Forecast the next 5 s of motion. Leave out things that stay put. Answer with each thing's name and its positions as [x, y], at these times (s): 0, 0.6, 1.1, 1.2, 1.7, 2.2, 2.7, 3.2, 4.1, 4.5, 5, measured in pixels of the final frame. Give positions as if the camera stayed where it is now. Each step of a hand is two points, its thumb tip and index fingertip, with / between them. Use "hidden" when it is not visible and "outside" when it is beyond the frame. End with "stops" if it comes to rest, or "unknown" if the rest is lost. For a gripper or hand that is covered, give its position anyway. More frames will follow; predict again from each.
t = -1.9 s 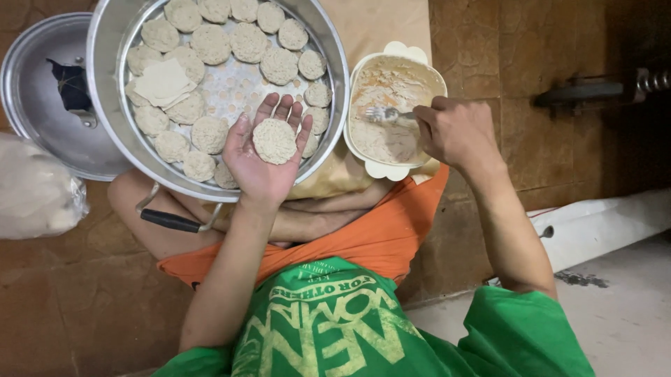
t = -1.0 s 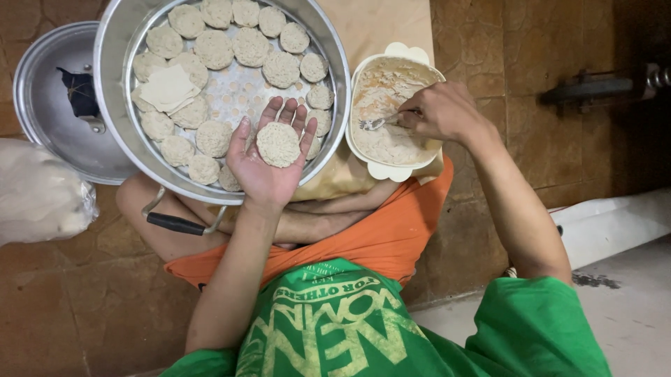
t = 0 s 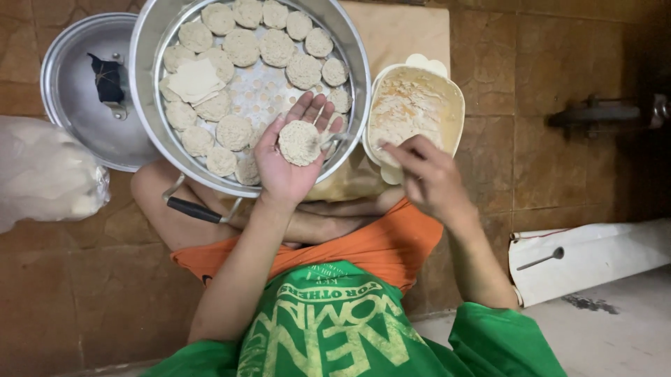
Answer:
metal fork: [369, 143] [356, 153] [358, 156] [358, 157] [351, 160] [355, 156] [352, 151] [353, 160] [356, 155] [347, 161] [353, 158]
left hand: [284, 115]/[309, 93] [292, 120]/[318, 100] [289, 119]/[314, 101] [295, 121]/[319, 104] [291, 120]/[314, 106] [288, 117]/[313, 104] [285, 116]/[311, 104] [287, 118]/[306, 99] [283, 127]/[311, 89] [295, 126]/[311, 101] [282, 117]/[303, 94]
right hand: [408, 163]/[384, 148] [387, 159]/[360, 156] [394, 167]/[364, 159] [391, 166]/[364, 162] [382, 166]/[357, 164] [393, 163]/[363, 160] [391, 162]/[359, 155] [393, 170]/[357, 163] [397, 166]/[359, 158] [387, 172]/[352, 162] [396, 172]/[360, 161]

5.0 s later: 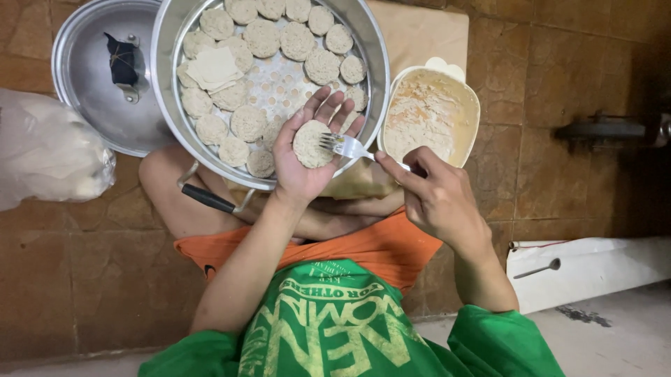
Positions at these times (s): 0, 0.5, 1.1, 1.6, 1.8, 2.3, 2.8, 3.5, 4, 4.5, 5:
metal fork: [372, 156] [374, 158] [380, 156] [388, 159] [385, 152] [380, 157] [385, 160] [379, 163] [364, 163] [366, 160] [379, 164]
left hand: [303, 110]/[325, 89] [307, 111]/[338, 92] [302, 106]/[331, 82] [314, 116]/[331, 93] [294, 103]/[337, 85] [312, 116]/[331, 98] [302, 113]/[320, 83] [302, 111]/[329, 84] [313, 117]/[340, 94] [301, 111]/[331, 91] [292, 116]/[321, 86]
right hand: [415, 172]/[379, 159] [416, 173]/[381, 160] [417, 175]/[385, 161] [425, 178]/[391, 162] [425, 171]/[391, 157] [422, 175]/[386, 161] [426, 177]/[391, 162] [420, 180]/[386, 167] [402, 177]/[368, 166] [404, 178]/[374, 163] [419, 180]/[387, 166]

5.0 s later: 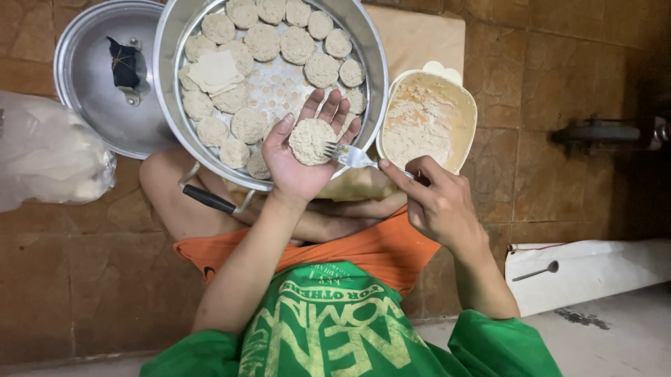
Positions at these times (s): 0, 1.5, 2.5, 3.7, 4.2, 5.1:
metal fork: [377, 165] [391, 162] [385, 162] [372, 160] [386, 158] [375, 156]
left hand: [291, 118]/[321, 89] [300, 114]/[328, 91] [295, 116]/[328, 91] [303, 120]/[324, 94] [307, 127]/[339, 93] [311, 118]/[337, 96]
right hand: [417, 181]/[385, 168] [433, 177]/[398, 163] [426, 178]/[391, 164] [410, 178]/[378, 166] [427, 174]/[392, 160] [411, 180]/[381, 159]

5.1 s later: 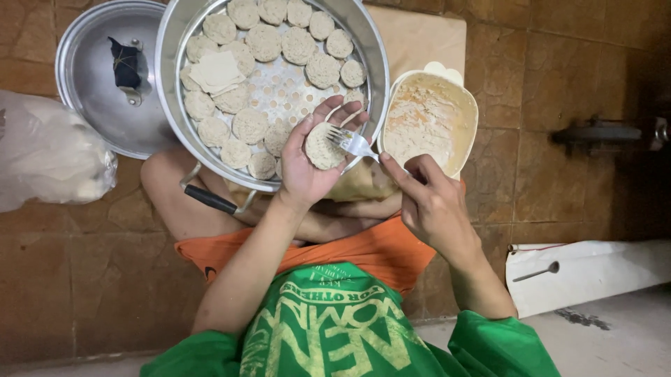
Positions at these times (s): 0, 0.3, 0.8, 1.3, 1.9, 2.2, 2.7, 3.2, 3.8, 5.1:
metal fork: [377, 157] [361, 162] [374, 159] [360, 161] [371, 163] [376, 168] [370, 168] [367, 167] [380, 165] [443, 148]
left hand: [313, 119]/[339, 97] [317, 122]/[338, 100] [309, 116]/[324, 86] [314, 122]/[334, 94] [311, 114]/[335, 88] [304, 111]/[336, 92] [303, 113]/[337, 100] [303, 114]/[334, 103] [302, 114]/[342, 94] [308, 118]/[337, 90]
right hand: [413, 180]/[383, 160] [398, 182]/[367, 166] [403, 182]/[377, 164] [394, 186]/[367, 168] [405, 185]/[378, 167] [411, 186]/[382, 173] [406, 186]/[376, 174] [404, 186]/[373, 174] [419, 182]/[387, 170] [469, 171]/[447, 151]

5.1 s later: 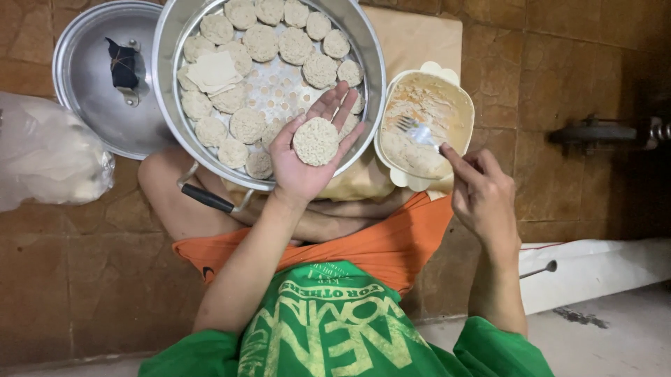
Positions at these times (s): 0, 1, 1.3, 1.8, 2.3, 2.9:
metal fork: [439, 147] [448, 166] [448, 166] [448, 166] hidden hidden
round pale dumpling patty: [316, 141] [329, 141] [325, 129] [335, 125] [337, 97] [326, 98]
left hand: [305, 117]/[333, 89] [318, 109]/[341, 77] [309, 100]/[330, 68] [318, 95]/[351, 90] [327, 91]/[324, 82] [309, 100]/[311, 88]
right hand: [465, 170]/[444, 150] [362, 154]/[353, 120] [349, 134]/[336, 114] [349, 121]/[341, 109] [351, 85]/[343, 77] [334, 89]/[328, 81]

